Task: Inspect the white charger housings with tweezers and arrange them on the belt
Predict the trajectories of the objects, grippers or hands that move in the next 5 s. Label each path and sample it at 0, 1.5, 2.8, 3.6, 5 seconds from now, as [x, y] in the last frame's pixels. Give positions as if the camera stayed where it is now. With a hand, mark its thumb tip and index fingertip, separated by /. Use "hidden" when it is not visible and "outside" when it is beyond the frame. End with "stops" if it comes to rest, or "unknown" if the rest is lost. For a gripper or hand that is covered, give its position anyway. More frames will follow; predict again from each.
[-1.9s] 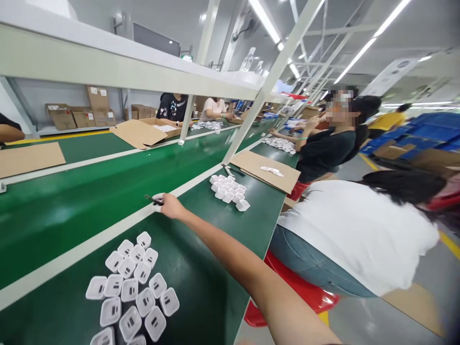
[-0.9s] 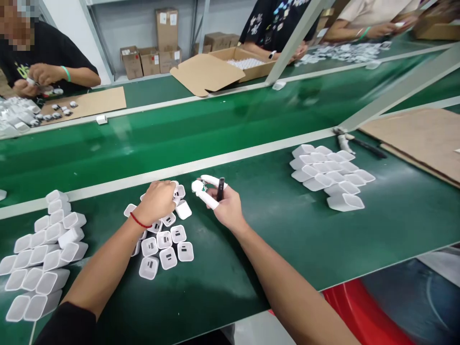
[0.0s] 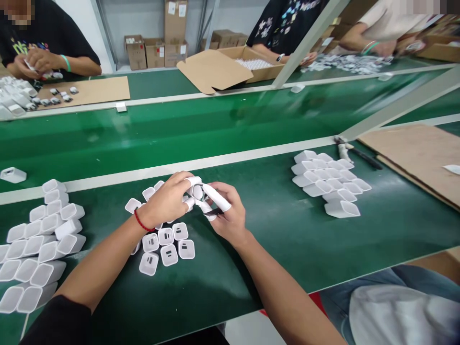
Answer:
black tweezers: [215, 211] [219, 194] [249, 195] [222, 219] [229, 198]
white charger housing: [195, 191] [204, 194] [198, 168] [211, 184] [163, 156]
left hand: [182, 196]/[199, 186] [196, 200]/[210, 189] [189, 175]/[189, 167] [204, 192]/[197, 195] [162, 149]/[171, 160]
right hand: [204, 202]/[205, 189] [202, 198]/[199, 185] [252, 177]/[223, 187] [209, 212]/[207, 197] [219, 189]/[213, 186]

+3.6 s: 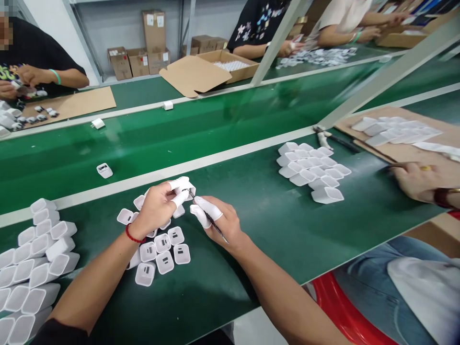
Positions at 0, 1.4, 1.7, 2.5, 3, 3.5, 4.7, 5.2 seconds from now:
black tweezers: [211, 220] [218, 199] [215, 199] [214, 199] [210, 192] [211, 188] hidden hidden
white charger housing: [185, 191] [161, 167] [162, 167] [123, 169] [199, 149] stops
left hand: [191, 196]/[185, 199] [146, 159]/[156, 168] [142, 161]/[154, 166] [121, 172]/[115, 164] [142, 174]/[138, 164] [151, 179]/[148, 175] [146, 189]/[149, 187] unknown
right hand: [198, 215]/[194, 201] [207, 191]/[202, 188] [203, 190]/[199, 189] [202, 192]/[198, 190] [197, 188]/[197, 182] [202, 184]/[200, 179] unknown

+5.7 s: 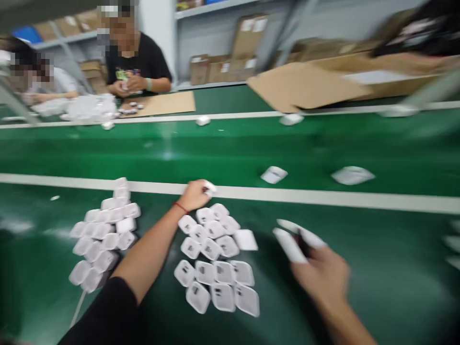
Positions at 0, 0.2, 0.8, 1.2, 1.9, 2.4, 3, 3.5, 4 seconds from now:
black tweezers: [302, 242] hidden hidden hidden hidden hidden [283, 230] [294, 252] [294, 252]
bunch of white charger housings: [217, 257] [217, 257] [217, 257] [217, 257] [217, 257] [217, 257] [217, 257] [200, 252] [148, 235]
left hand: [212, 193]/[216, 193] [211, 191]/[215, 191] [213, 191]/[212, 188] [213, 191]/[215, 191] [252, 267]/[252, 253] [269, 334]/[274, 282] outside outside/[247, 334] [154, 277]/[158, 277]
right hand: [281, 234]/[275, 228] [273, 234]/[265, 230] [314, 237]/[297, 250] [339, 233]/[313, 243] [353, 231]/[317, 235] [356, 228]/[328, 245] [280, 232]/[284, 222] [201, 212]/[204, 202] [138, 203]/[146, 195]

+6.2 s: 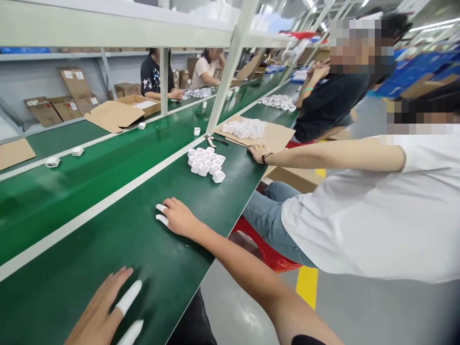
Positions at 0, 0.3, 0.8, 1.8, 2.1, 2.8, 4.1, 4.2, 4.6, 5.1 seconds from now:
bunch of white charger housings: [206, 162] [206, 162] [206, 162] [206, 162] [206, 160] [204, 170] [176, 199] [170, 203] [143, 220] [128, 238]
right hand: [160, 216]/[161, 210] [182, 204]/[179, 199] [248, 216]/[238, 211] [222, 197]/[230, 179] [200, 151]/[209, 146] [190, 161]/[189, 160] [191, 186]/[187, 185] [185, 191]/[180, 190] [155, 210]/[150, 204] [143, 221]/[129, 213]

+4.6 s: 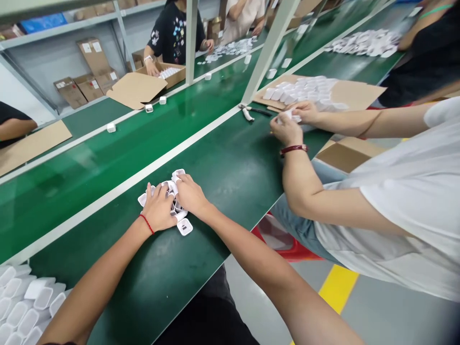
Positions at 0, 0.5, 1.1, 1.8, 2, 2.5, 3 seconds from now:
bunch of white charger housings: [167, 199] [154, 216] [145, 215] [150, 218] [150, 218] hidden hidden
left hand: [176, 212]/[172, 202] [155, 225]/[151, 216] [197, 224]/[194, 219] unknown
right hand: [179, 190]/[174, 185] [169, 200]/[155, 192] [217, 207]/[222, 196] [216, 199]/[218, 195] [217, 197]/[220, 195] [252, 269]/[252, 256] outside

